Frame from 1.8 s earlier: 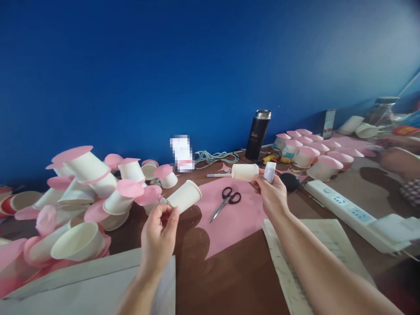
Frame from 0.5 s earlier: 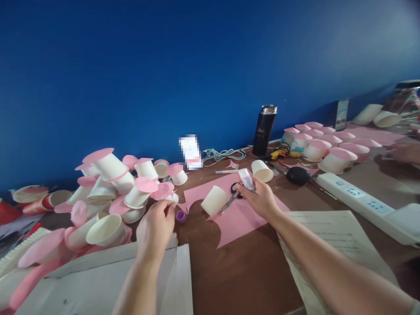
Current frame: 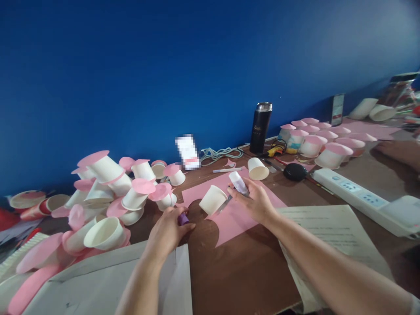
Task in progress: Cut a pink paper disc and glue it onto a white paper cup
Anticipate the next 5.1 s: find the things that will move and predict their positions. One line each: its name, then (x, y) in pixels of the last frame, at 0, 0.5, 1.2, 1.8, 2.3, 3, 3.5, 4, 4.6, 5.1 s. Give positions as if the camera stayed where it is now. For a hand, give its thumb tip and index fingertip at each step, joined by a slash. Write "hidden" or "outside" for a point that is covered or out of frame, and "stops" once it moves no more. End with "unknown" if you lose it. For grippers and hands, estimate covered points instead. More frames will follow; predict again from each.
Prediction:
white and purple glue stick: (239, 183) (225, 202) (218, 211) (219, 212) (221, 213) (226, 212) (224, 215) (235, 172) (232, 167) (229, 166)
purple glue stick cap: (183, 219) (191, 211) (196, 209) (199, 212) (203, 212) (207, 217) (207, 219) (228, 164) hidden hidden
white and lavender marker: (227, 170) (227, 170) (227, 170) (227, 170) (227, 170) (227, 170) (227, 170) (227, 170) (227, 170) (215, 166)
left hand: (191, 222)/(188, 211) (200, 216)/(194, 205) (197, 213)/(200, 202) (200, 216)/(205, 205) (201, 216)/(206, 205) (207, 222)/(212, 211) (207, 222)/(213, 212) (204, 213)/(202, 197) (204, 213)/(207, 202) (212, 218)/(203, 195)
right hand: (231, 189)/(232, 190) (222, 208)/(222, 200) (217, 217)/(211, 204) (220, 216)/(211, 205) (220, 219)/(212, 208) (223, 218)/(220, 216) (217, 219)/(221, 221) (234, 178)/(232, 173) (231, 170)/(229, 166) unknown

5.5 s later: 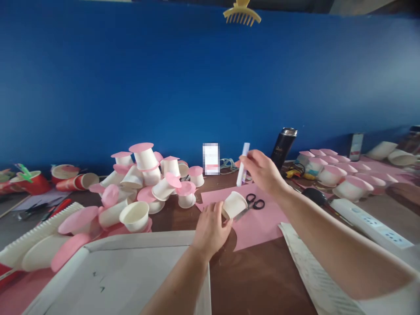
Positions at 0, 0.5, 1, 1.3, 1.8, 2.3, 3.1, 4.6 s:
white paper cup: (234, 206) (230, 200) (229, 195) (219, 191) (221, 195) (220, 196) (217, 192) hidden
white and lavender marker: (243, 164) (279, 193) (279, 200) (269, 198) (276, 182) (266, 182) (244, 226) (294, 192)
lavender marker cap: (239, 181) (269, 225) (256, 234) (251, 230) (235, 200) (231, 199) (217, 227) hidden
left hand: (228, 218)/(225, 203) (229, 211)/(221, 191) (227, 206)/(231, 208) (220, 203)/(216, 203) (221, 205)/(219, 204) (219, 205)/(218, 206) (217, 200)/(215, 214) unknown
right hand: (240, 158)/(240, 162) (244, 197)/(245, 203) (244, 197)/(244, 204) (243, 198)/(238, 202) (254, 190)/(241, 196) (246, 198)/(242, 200) (225, 228)/(222, 246) (252, 206)/(245, 197)

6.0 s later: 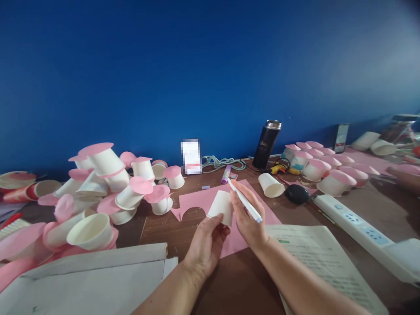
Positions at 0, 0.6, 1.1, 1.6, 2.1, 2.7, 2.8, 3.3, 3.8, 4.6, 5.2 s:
white paper cup: (221, 208) (208, 200) (209, 199) (209, 199) (210, 199) (211, 199) (210, 200) (210, 200) (208, 199) (213, 200) (221, 203)
white and lavender marker: (245, 201) (238, 213) (237, 212) (239, 212) (239, 212) (239, 211) (238, 211) (237, 212) (233, 214) (242, 199) (242, 197)
left hand: (222, 214)/(222, 214) (213, 208)/(212, 208) (213, 209)/(215, 207) (213, 208)/(214, 209) (214, 208)/(214, 208) (213, 208)/(216, 205) (213, 208)/(215, 205) (212, 207)/(213, 206) (211, 207)/(211, 207) (207, 206)/(209, 207) (231, 221)/(226, 203)
right hand: (234, 195)/(232, 183) (222, 209)/(217, 205) (221, 209)/(216, 204) (222, 208)/(217, 203) (222, 208)/(218, 202) (222, 208)/(219, 203) (222, 208)/(219, 202) (219, 209)/(216, 204) (216, 213)/(212, 210) (232, 192)/(232, 187) (232, 192)/(231, 187)

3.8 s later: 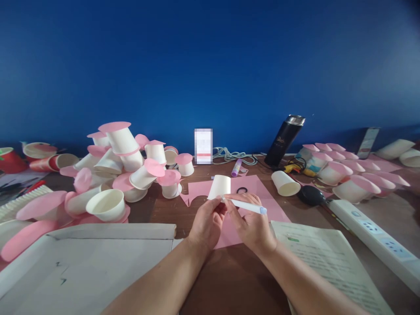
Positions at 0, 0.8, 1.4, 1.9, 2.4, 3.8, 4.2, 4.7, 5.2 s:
white paper cup: (220, 188) (225, 190) (234, 193) (226, 189) (222, 188) stops
white and lavender marker: (245, 206) (254, 192) (255, 191) (264, 196) (256, 212) (253, 210) stops
left hand: (222, 196)/(222, 196) (218, 194)/(220, 196) (244, 212)/(239, 194) (229, 199)/(227, 195) (227, 198)/(226, 195) (226, 198)/(227, 191) (225, 197)/(225, 192) (222, 197)/(221, 195) (220, 195)/(217, 197)
right hand: (228, 203)/(224, 199) (246, 184)/(244, 180) (246, 184)/(244, 179) (255, 185)/(255, 173) (237, 199)/(233, 195) stops

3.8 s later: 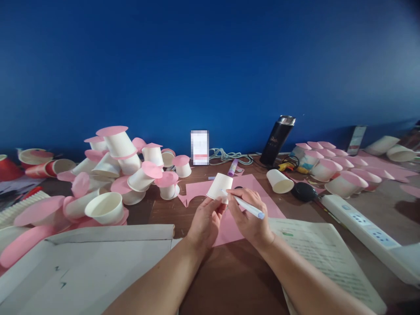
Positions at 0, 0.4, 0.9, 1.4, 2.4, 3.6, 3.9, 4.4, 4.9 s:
white paper cup: (220, 187) (220, 187) (219, 187) (218, 187) (216, 186) (211, 182) (216, 181) (224, 186) (213, 183)
white and lavender marker: (247, 207) (248, 207) (248, 206) (248, 206) (248, 204) (256, 198) (248, 194) (248, 194) (245, 203)
left hand: (222, 196)/(223, 190) (221, 196)/(220, 191) (218, 195)/(217, 194) (216, 194)/(213, 196) (213, 193)/(211, 193) (209, 192)/(208, 190) (212, 192)/(212, 188) (227, 199)/(226, 191) (215, 193)/(212, 192)
right hand: (231, 197)/(228, 194) (230, 196)/(228, 195) (231, 196)/(228, 194) (231, 196)/(228, 194) (233, 195)/(229, 194) (240, 187)/(235, 183) (236, 183)/(232, 183) (236, 184)/(228, 183) (234, 195)/(229, 191)

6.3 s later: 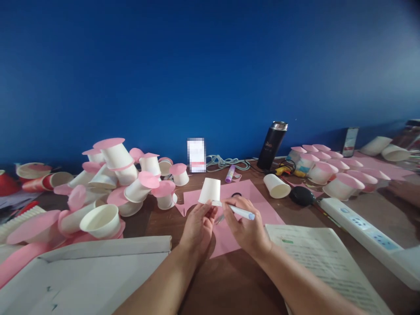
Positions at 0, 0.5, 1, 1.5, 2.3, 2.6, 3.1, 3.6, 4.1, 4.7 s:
left hand: (211, 201)/(208, 201) (212, 202)/(208, 202) (212, 201)/(209, 203) (212, 201)/(210, 203) (213, 202)/(212, 203) (212, 202)/(212, 204) (212, 201)/(211, 204) (213, 201)/(213, 206) (213, 201)/(214, 206) (215, 202)/(219, 205)

